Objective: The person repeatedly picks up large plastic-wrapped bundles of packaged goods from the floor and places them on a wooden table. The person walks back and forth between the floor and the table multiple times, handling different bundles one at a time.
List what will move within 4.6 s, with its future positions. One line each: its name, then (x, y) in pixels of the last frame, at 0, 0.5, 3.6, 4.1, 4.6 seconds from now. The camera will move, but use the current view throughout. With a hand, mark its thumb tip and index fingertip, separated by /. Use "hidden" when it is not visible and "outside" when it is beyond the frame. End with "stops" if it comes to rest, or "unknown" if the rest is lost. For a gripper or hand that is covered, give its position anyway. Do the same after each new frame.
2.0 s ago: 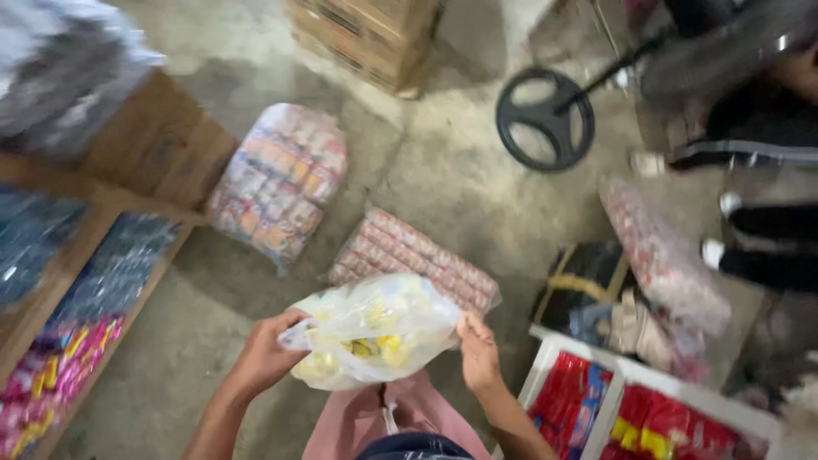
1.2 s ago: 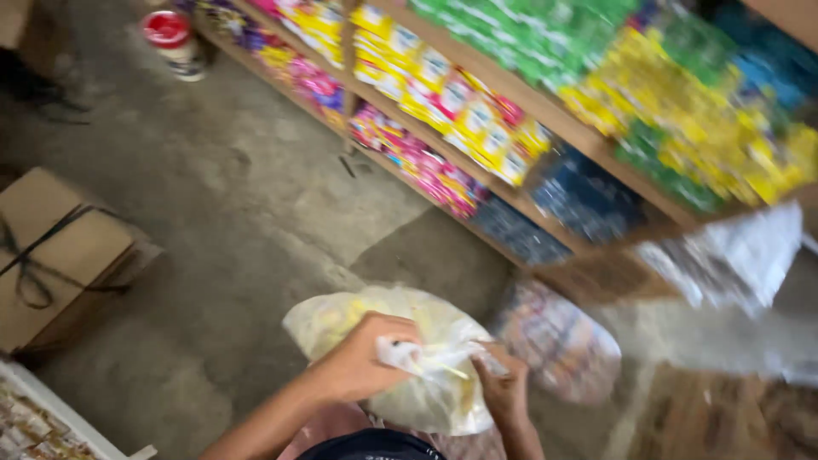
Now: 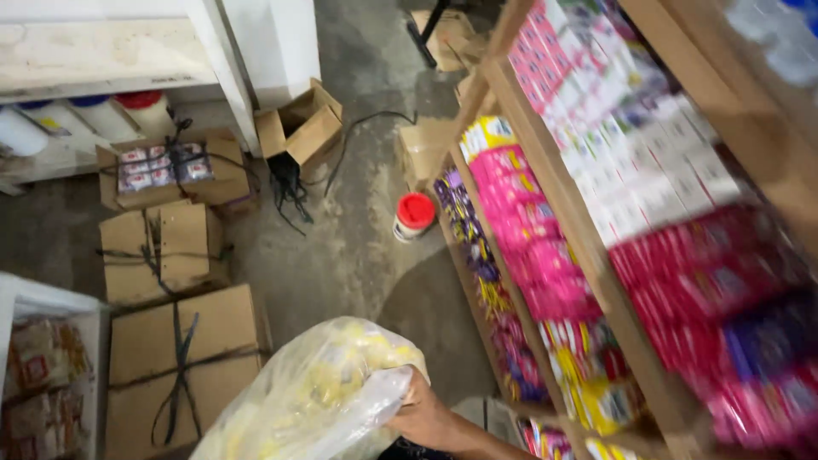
clear plastic bag of yellow packets: (313, 399) (309, 132) outside outside outside
right hand: (369, 412)/(365, 391) (371, 119)/(373, 99) unknown

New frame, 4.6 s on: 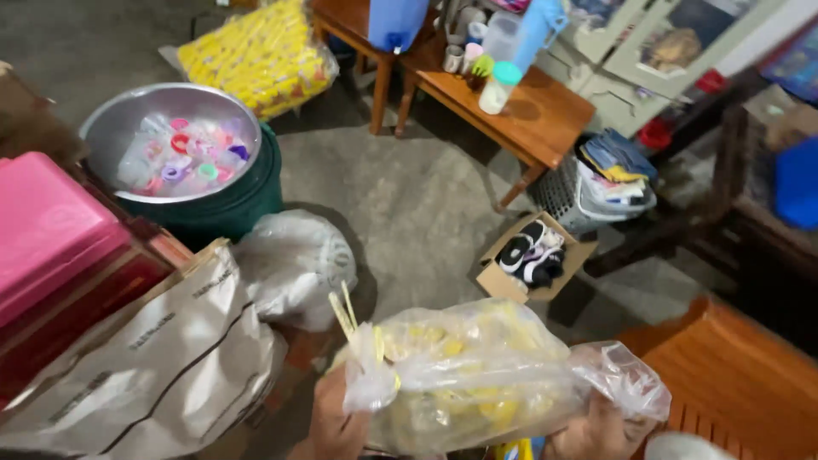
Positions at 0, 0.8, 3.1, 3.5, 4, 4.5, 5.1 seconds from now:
clear plastic bag of yellow packets: (458, 374) (443, 150) outside outside hidden hidden hidden
left hand: (366, 393)/(382, 383) (418, 154)/(419, 141) (356, 162)/(349, 170) (425, 212)/(423, 226) (399, 310)/(394, 321) (374, 450)/outside outside

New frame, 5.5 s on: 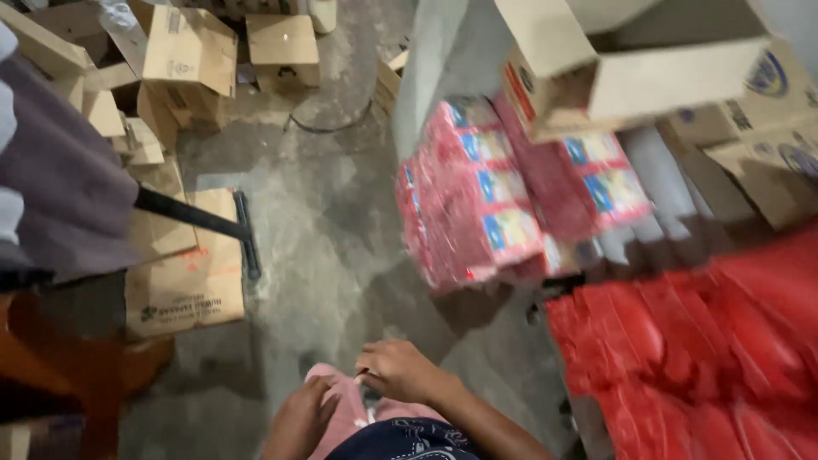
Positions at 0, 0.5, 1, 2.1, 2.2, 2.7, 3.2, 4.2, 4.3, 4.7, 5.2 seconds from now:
left hand: (337, 400)/(338, 383) (271, 225)/(273, 218) (314, 51)/(317, 48) outside outside outside outside outside outside outside outside
right hand: (361, 379)/(366, 372) (325, 158)/(328, 158) outside/(366, 2) outside outside outside outside outside outside outside outside

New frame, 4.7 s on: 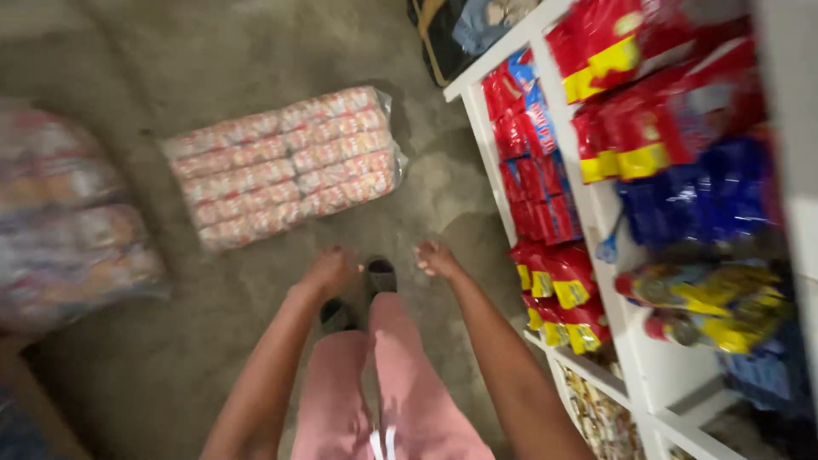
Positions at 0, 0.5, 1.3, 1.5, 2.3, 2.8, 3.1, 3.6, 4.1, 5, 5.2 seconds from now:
plastic-wrapped bundle of red and white packets: (284, 167) (284, 167) (273, 170) (257, 217) outside outside outside outside outside outside outside
left hand: (361, 271)/(352, 250) (380, 214)/(376, 199) (306, 181)/(316, 125) (260, 246)/(250, 175) outside outside outside outside outside outside outside
right hand: (417, 249)/(416, 247) (410, 189)/(422, 195) (337, 209)/(334, 204) (309, 249)/(307, 235) outside outside outside outside outside outside outside

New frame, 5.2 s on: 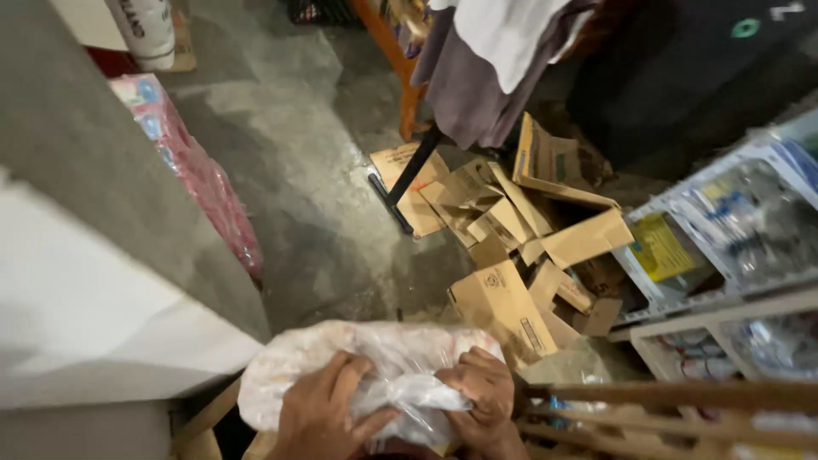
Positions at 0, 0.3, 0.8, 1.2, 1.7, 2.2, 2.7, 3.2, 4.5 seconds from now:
plastic-wrapped bundle of red and white packets: (371, 377) (352, 246) (310, 80) (291, 2) outside outside outside outside outside
left hand: (394, 414)/(367, 361) (363, 259)/(339, 226) (322, 55)/(306, 36) outside outside outside outside outside outside
right hand: (435, 401)/(440, 377) (387, 228)/(395, 208) (340, 40)/(345, 30) outside outside outside outside outside outside

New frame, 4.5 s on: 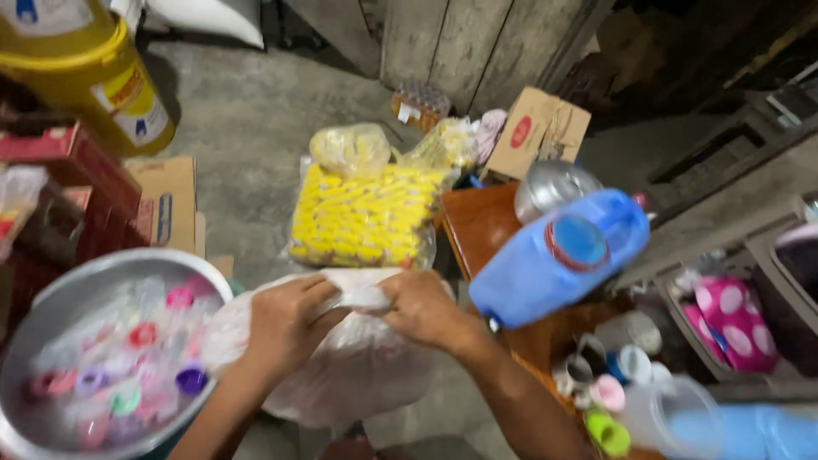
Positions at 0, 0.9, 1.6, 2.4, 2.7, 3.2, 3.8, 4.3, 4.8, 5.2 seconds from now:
plastic-wrapped bundle of red and white packets: (330, 345) (376, 52) (396, 138) (396, 138) hidden hidden hidden hidden hidden hidden
left hand: (348, 311)/(336, 294) (324, 119)/(319, 100) (388, 162)/(386, 156) (371, 320)/(359, 318) (377, 366)/(368, 366) (348, 411)/(341, 416) outside outside outside outside
right hand: (359, 309)/(370, 300) outside (392, 185)/(395, 187) (382, 308)/(383, 308) (363, 350)/(367, 344) (323, 435)/(325, 437) outside outside outside outside

